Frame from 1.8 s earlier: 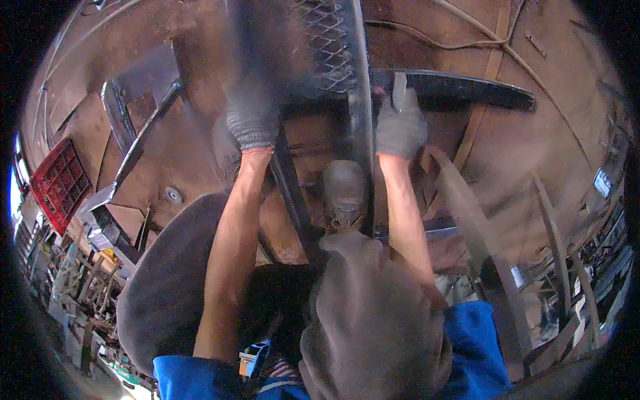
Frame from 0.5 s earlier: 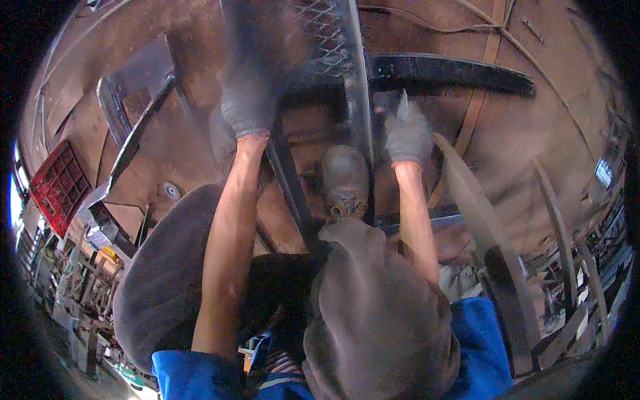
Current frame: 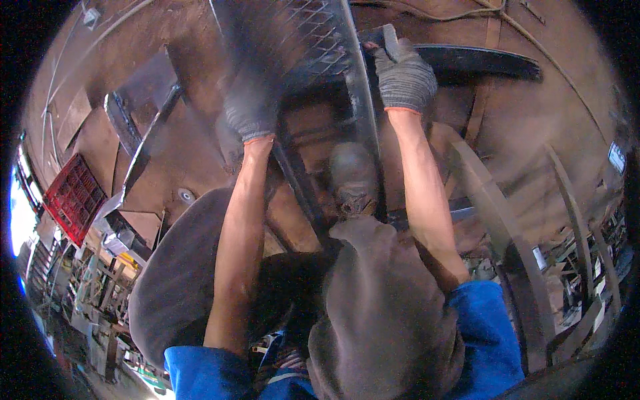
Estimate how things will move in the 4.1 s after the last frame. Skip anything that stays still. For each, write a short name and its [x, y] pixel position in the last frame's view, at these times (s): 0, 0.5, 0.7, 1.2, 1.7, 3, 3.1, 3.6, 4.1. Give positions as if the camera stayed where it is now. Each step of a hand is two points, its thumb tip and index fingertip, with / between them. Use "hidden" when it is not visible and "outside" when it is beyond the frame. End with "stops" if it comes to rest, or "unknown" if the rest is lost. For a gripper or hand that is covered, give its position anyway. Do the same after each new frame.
small gray piece of sandpaper: [391, 41] [395, 63] [389, 56] [391, 45] [396, 77] outside outside outside hidden
left hand: [263, 72]/[256, 69] [258, 72]/[252, 71] [262, 73]/[256, 72] [261, 75]/[255, 77] [255, 71]/[254, 78] [245, 97]/[245, 104] [243, 103]/[246, 109] [252, 90]/[255, 101] [258, 81]/[259, 91]
right hand: [371, 53]/[392, 49] [374, 61]/[392, 58] [375, 59]/[389, 52] [377, 55]/[393, 46] [383, 82]/[393, 69] outside outside outside outside

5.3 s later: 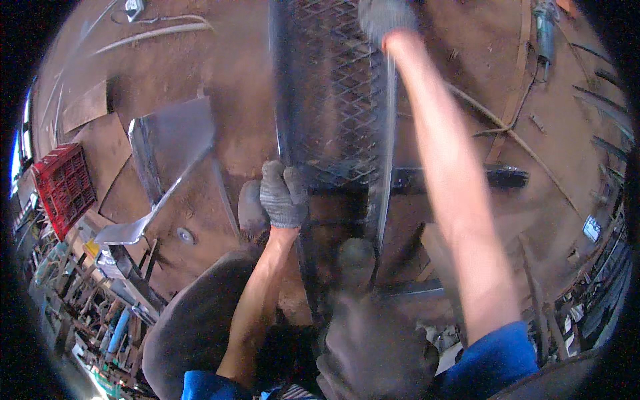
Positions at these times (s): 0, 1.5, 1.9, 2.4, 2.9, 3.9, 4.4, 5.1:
left hand: [299, 165]/[297, 171] [319, 45]/[295, 36] [331, 23]/[312, 10] [338, 29]/[319, 17] [340, 23]/[322, 12] [339, 20]/[322, 9] [345, 22]/[331, 8] [329, 23]/[315, 5]
right hand: outside [390, 185]/[406, 159] [505, 155]/[514, 156] [514, 158]/[519, 160] [509, 156]/[506, 155] [497, 164]/[493, 166] [504, 161]/[506, 160] [466, 167]/[485, 166]

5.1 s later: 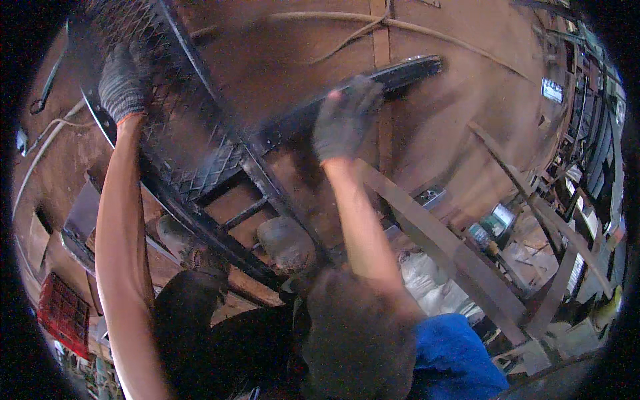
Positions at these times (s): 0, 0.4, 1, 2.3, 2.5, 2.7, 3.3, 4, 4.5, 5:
small gray piece of sandpaper: hidden hidden hidden hidden [420, 56] [405, 59] [360, 70] hidden hidden hidden
right hand: [349, 83]/[379, 70] [407, 54]/[427, 55] [423, 50]/[442, 54] [419, 36]/[441, 48] [405, 39]/[430, 50] [417, 33]/[439, 45] [333, 68]/[379, 64] [411, 37]/[436, 48] [401, 41]/[428, 48] [404, 44]/[430, 51]

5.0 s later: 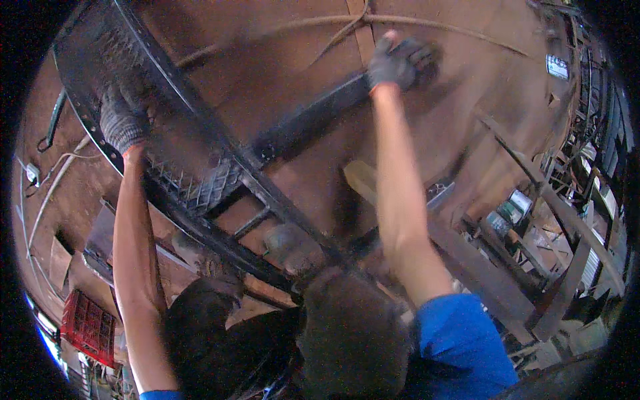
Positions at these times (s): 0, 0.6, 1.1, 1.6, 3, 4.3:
small gray piece of sandpaper: hidden [330, 85] [298, 107] [309, 98] [289, 133] [355, 72]
left hand: [127, 89]/[113, 86] [124, 90]/[110, 88] [126, 86]/[114, 82] [125, 86]/[111, 83] [124, 81]/[112, 81] [115, 95]/[103, 95]
right hand: [382, 39]/[412, 42] [311, 86]/[342, 71] [289, 108]/[312, 92] [303, 98]/[333, 77] [284, 161]/[293, 133] [326, 75]/[366, 66]

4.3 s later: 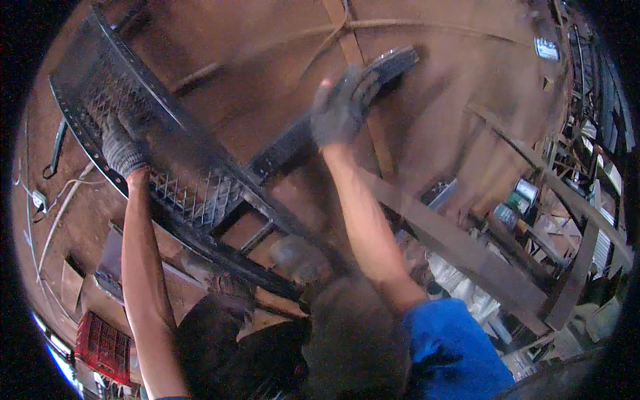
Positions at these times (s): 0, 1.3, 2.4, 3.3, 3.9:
small gray piece of sandpaper: [354, 77] [389, 58] hidden hidden hidden
left hand: [124, 113]/[113, 114] [131, 109]/[118, 105] [136, 97]/[130, 102] [134, 103]/[130, 108] [132, 99]/[126, 101]
right hand: [325, 83]/[364, 70] [365, 48]/[414, 46] [315, 103]/[331, 108] [303, 127]/[315, 129] [404, 67]/[404, 53]

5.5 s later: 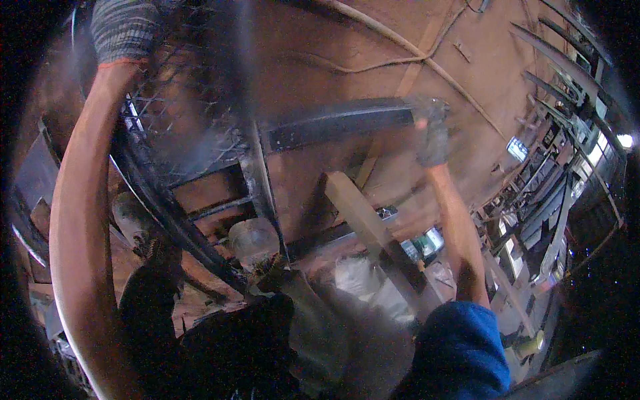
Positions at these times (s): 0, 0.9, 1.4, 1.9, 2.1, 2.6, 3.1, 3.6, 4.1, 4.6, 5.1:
right hand: [429, 110]/[430, 104] [434, 103]/[436, 104] [446, 97]/[433, 104] [427, 103]/[426, 103] [426, 109]/[428, 107] [439, 95]/[429, 103] [370, 99]/[404, 103] [404, 98]/[421, 112] [430, 114]/[427, 107] [355, 121]/[384, 106] [232, 114]/[234, 75]

